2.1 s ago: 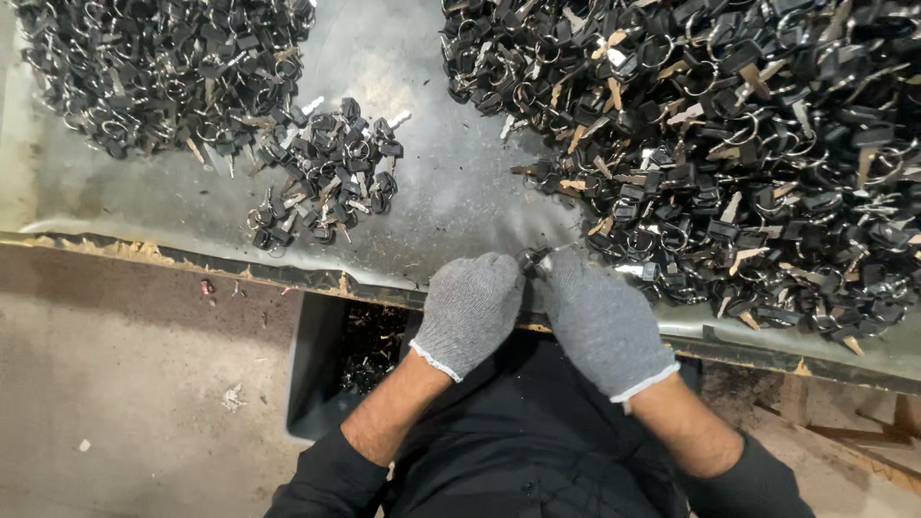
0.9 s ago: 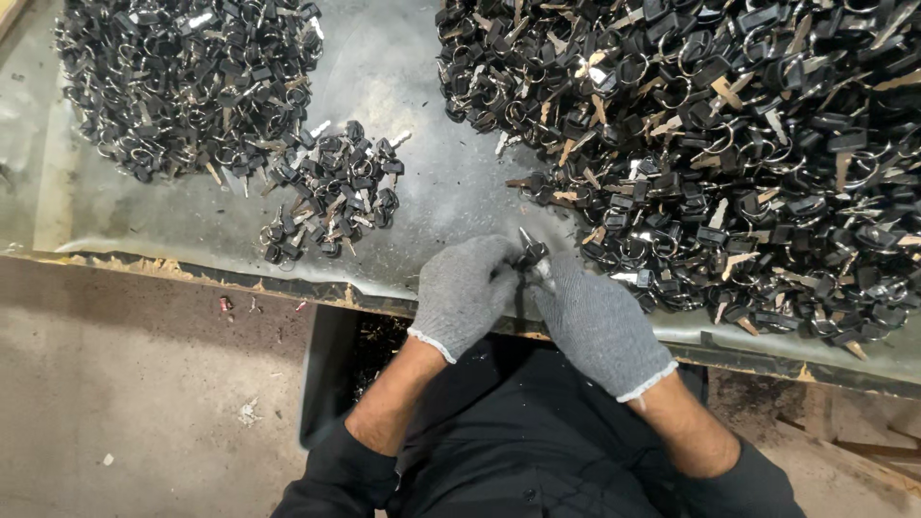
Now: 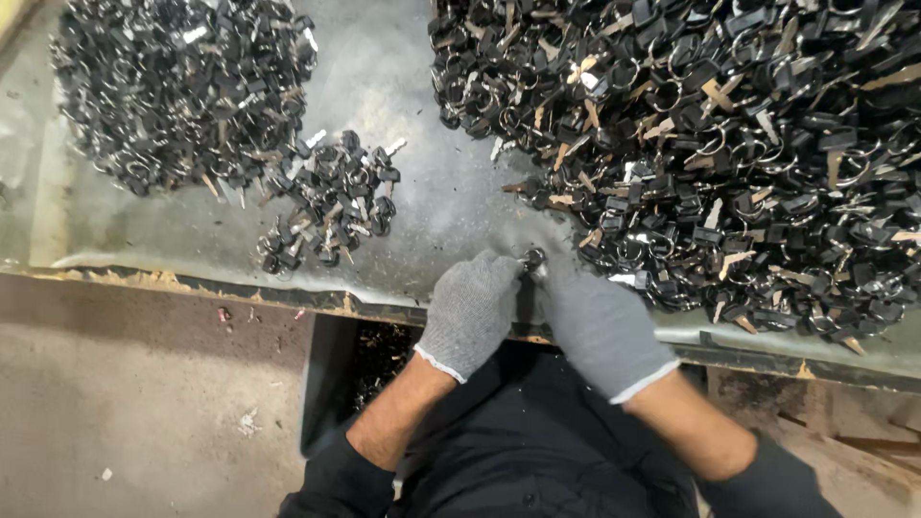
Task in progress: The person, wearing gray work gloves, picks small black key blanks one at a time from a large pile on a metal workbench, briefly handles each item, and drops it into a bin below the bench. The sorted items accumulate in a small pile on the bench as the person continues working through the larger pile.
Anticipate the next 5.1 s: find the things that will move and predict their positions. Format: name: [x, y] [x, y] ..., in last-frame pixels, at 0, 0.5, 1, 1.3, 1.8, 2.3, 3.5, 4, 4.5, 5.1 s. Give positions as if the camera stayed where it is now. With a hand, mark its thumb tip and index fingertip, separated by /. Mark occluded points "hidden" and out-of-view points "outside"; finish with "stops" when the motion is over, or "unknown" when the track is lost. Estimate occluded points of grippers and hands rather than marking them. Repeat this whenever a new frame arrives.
small metal trimming knife: [541, 272] [547, 279] [553, 286] [526, 282] [541, 279] hidden [544, 276] [543, 268] [538, 268] [534, 278]
black-headed keys on a ring: [531, 260] [531, 251] [527, 271] [523, 271] [439, 228] [392, 193] stops
black-headed keys on a ring: [531, 191] [531, 191] [531, 191] [531, 191] [531, 191] [552, 257] [529, 266] [524, 250] stops
left hand: [511, 283]/[512, 274] [508, 290]/[525, 258] [513, 285]/[500, 285] [510, 293]/[500, 293] [461, 249]/[456, 250] [540, 268]/[545, 247] [511, 279]/[509, 266] [507, 284]/[515, 268] [511, 283]/[513, 258] [511, 282]/[510, 269]
right hand: [541, 289]/[551, 243] [540, 295]/[551, 284] [559, 312]/[571, 292] [537, 300]/[546, 288] [540, 299]/[551, 250] [558, 318]/[560, 307] [539, 292]/[550, 284] [542, 296]/[562, 283] [541, 290]/[559, 279] [540, 291]/[550, 272]

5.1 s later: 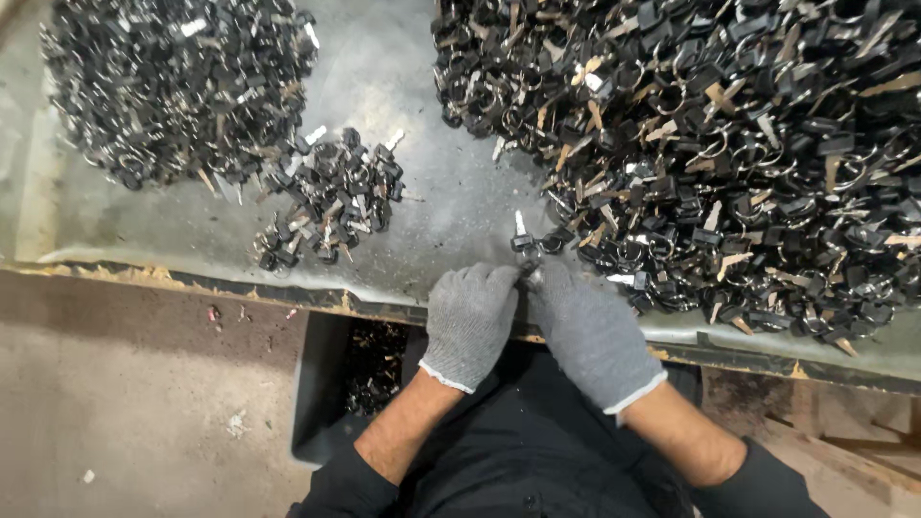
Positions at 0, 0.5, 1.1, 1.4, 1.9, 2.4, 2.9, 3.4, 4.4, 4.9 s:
small metal trimming knife: [535, 279] [541, 290] [547, 281] [519, 321] [533, 277] [539, 271] [531, 265] [529, 264] [538, 277] [531, 313]
black-headed keys on a ring: [525, 246] [527, 259] [526, 269] [524, 286] [520, 269] [523, 260] [520, 258] [510, 265] [401, 219] [395, 196]
black-headed keys on a ring: [557, 240] [557, 240] [557, 240] [557, 240] [557, 240] [557, 240] [557, 240] [557, 240] [557, 240] [538, 269]
left hand: [512, 283]/[512, 270] [517, 300]/[507, 299] [527, 303]/[517, 297] [520, 289]/[535, 250] [509, 285]/[511, 270] [510, 282]/[505, 275] [507, 283]/[506, 263] [500, 281]/[506, 254] [464, 256]/[468, 253] [543, 282]/[545, 261]
right hand: [542, 293]/[551, 274] [536, 308]/[551, 293] [547, 299]/[564, 287] [528, 338]/[545, 326] [533, 302]/[552, 288] [545, 287]/[563, 273] [540, 294]/[554, 279] [522, 286]/[531, 267] [538, 291]/[548, 255] [544, 332]/[548, 299]

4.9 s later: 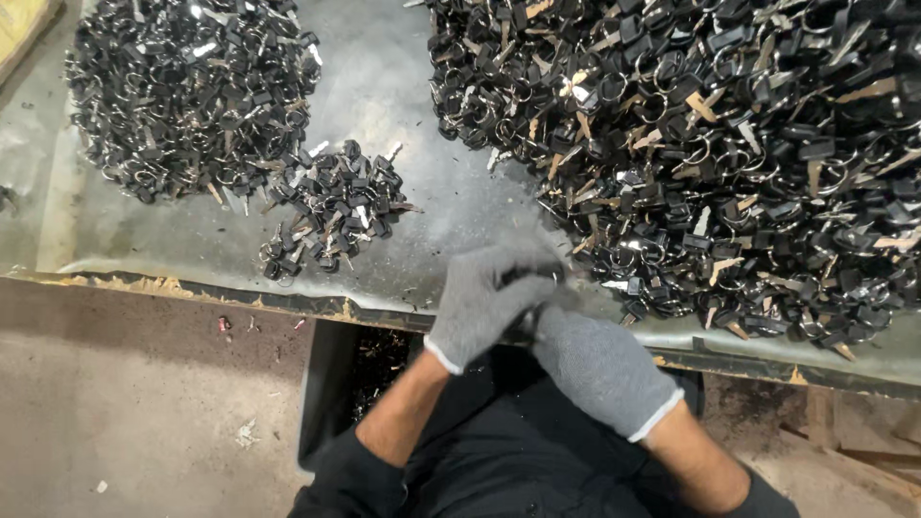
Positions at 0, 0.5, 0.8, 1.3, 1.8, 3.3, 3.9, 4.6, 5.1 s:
small metal trimming knife: [530, 321] [536, 277] [538, 285] [536, 286] [540, 285] [540, 286] [545, 286] stops
black-headed keys on a ring: [530, 276] [522, 247] [520, 250] [522, 273] [529, 261] [530, 269] [547, 264] [532, 265] [531, 265]
left hand: [539, 289]/[541, 269] [510, 287]/[510, 273] [507, 280]/[504, 269] [511, 292]/[517, 268] [504, 297]/[514, 279] [518, 301]/[507, 304] [527, 274]/[528, 242] [508, 294]/[513, 273] [508, 292]/[512, 270]
right hand: [542, 339]/[546, 306] [530, 303]/[544, 230] [547, 300]/[553, 275] [539, 303]/[546, 272] [545, 304]/[556, 259] [553, 305]/[566, 296] [544, 320]/[552, 302] [543, 304]/[556, 266] [554, 300]/[567, 281]

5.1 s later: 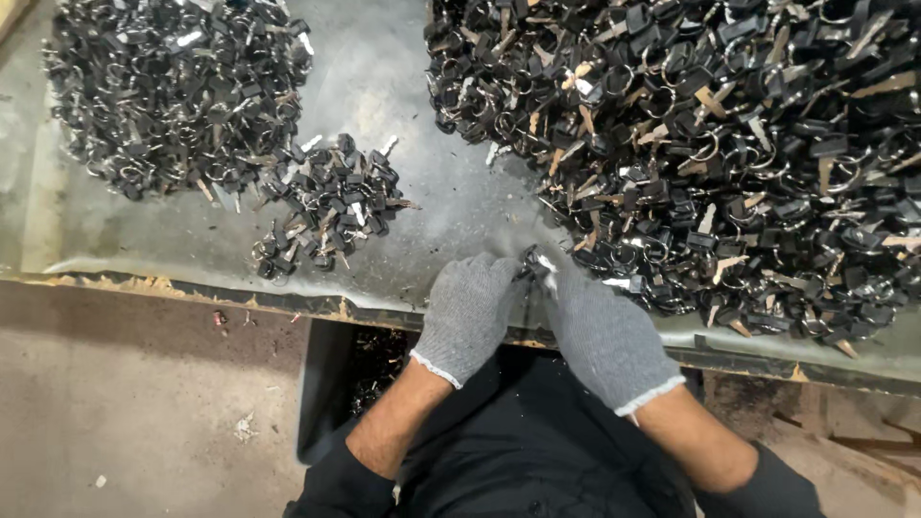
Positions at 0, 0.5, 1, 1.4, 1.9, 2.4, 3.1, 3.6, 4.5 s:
black-headed keys on a ring: [532, 263] [529, 256] [536, 275] [532, 271] [401, 208] stops
black-headed keys on a ring: hidden hidden hidden hidden [546, 249] [520, 266] [524, 268] [522, 256] [528, 265]
left hand: [509, 290]/[513, 268] [507, 288]/[521, 256] [515, 302]/[506, 298] [519, 293]/[509, 293] [549, 237]/[547, 225] [510, 291]/[500, 278] [513, 278]/[516, 244] [507, 286]/[508, 247] [503, 286]/[509, 263]
right hand: [555, 298]/[569, 278] [534, 300]/[545, 283] [563, 306]/[569, 295] [553, 296]/[558, 258] [555, 306]/[570, 271] [550, 301]/[570, 283] [541, 308]/[554, 238] [542, 307]/[556, 241] [542, 287]/[555, 278]

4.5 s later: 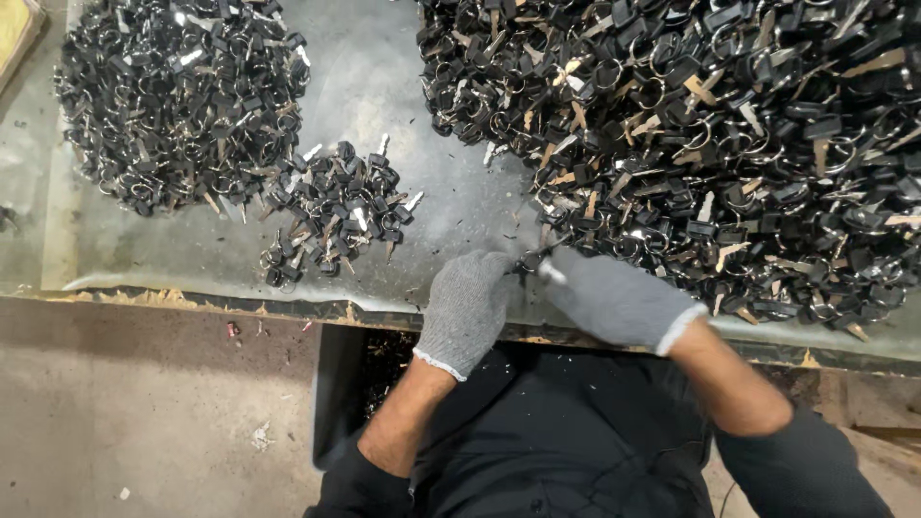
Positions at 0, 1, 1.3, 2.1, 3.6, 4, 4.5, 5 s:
small metal trimming knife: [551, 272] [541, 265] [538, 262] [567, 256] [544, 284] [547, 274] [544, 282] [541, 291]
left hand: [505, 285]/[510, 261] [506, 282]/[518, 253] [504, 281]/[501, 261] [517, 292]/[504, 296] [520, 278]/[506, 263] [512, 285]/[506, 271] [503, 286]/[507, 252] [504, 283]/[498, 271]
right hand: [545, 284]/[557, 274] [548, 289]/[558, 276] [541, 277]/[555, 255] [556, 287]/[573, 270] [542, 301]/[553, 243] [543, 296]/[553, 248] [549, 292]/[558, 272] [554, 306]/[561, 291]

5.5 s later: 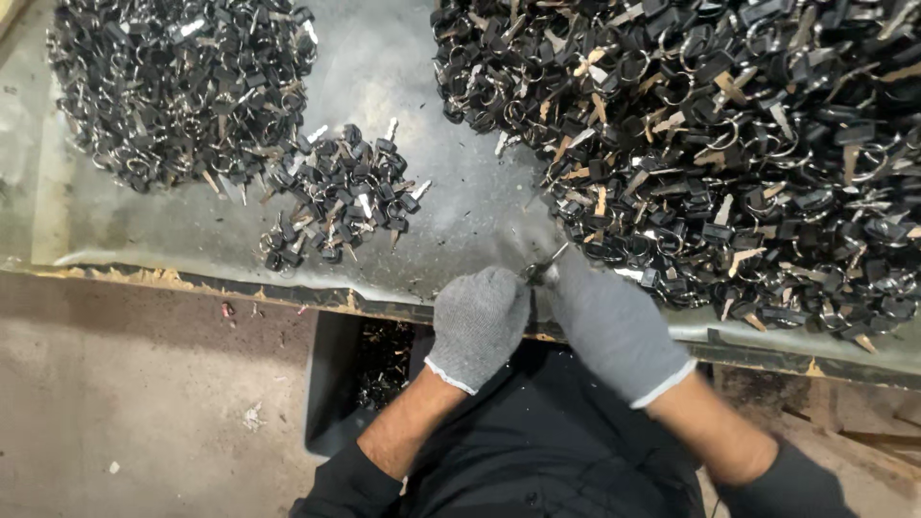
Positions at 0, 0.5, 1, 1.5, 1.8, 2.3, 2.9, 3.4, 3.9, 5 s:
black-headed keys on a ring: [540, 269] [538, 269] [503, 263] [413, 264] [356, 265] stops
black-headed keys on a ring: hidden hidden hidden [573, 227] [529, 259] [544, 257] [536, 252] [537, 249] [532, 271] [531, 250]
left hand: [524, 292]/[513, 294] [523, 295]/[513, 292] [505, 276]/[490, 284] [566, 258]/[575, 218] [526, 280]/[525, 246] [541, 275]/[540, 251] [512, 271]/[514, 264] [517, 275]/[519, 263] [521, 273]/[523, 259] [513, 278]/[517, 265]
right hand: [549, 289]/[558, 263] [559, 295]/[569, 286] [546, 295]/[561, 257] [570, 310]/[575, 295] [553, 302]/[563, 262] [563, 307]/[570, 283] [560, 283]/[567, 269] [566, 274]/[572, 254] [538, 315]/[547, 263] [547, 282]/[559, 230]

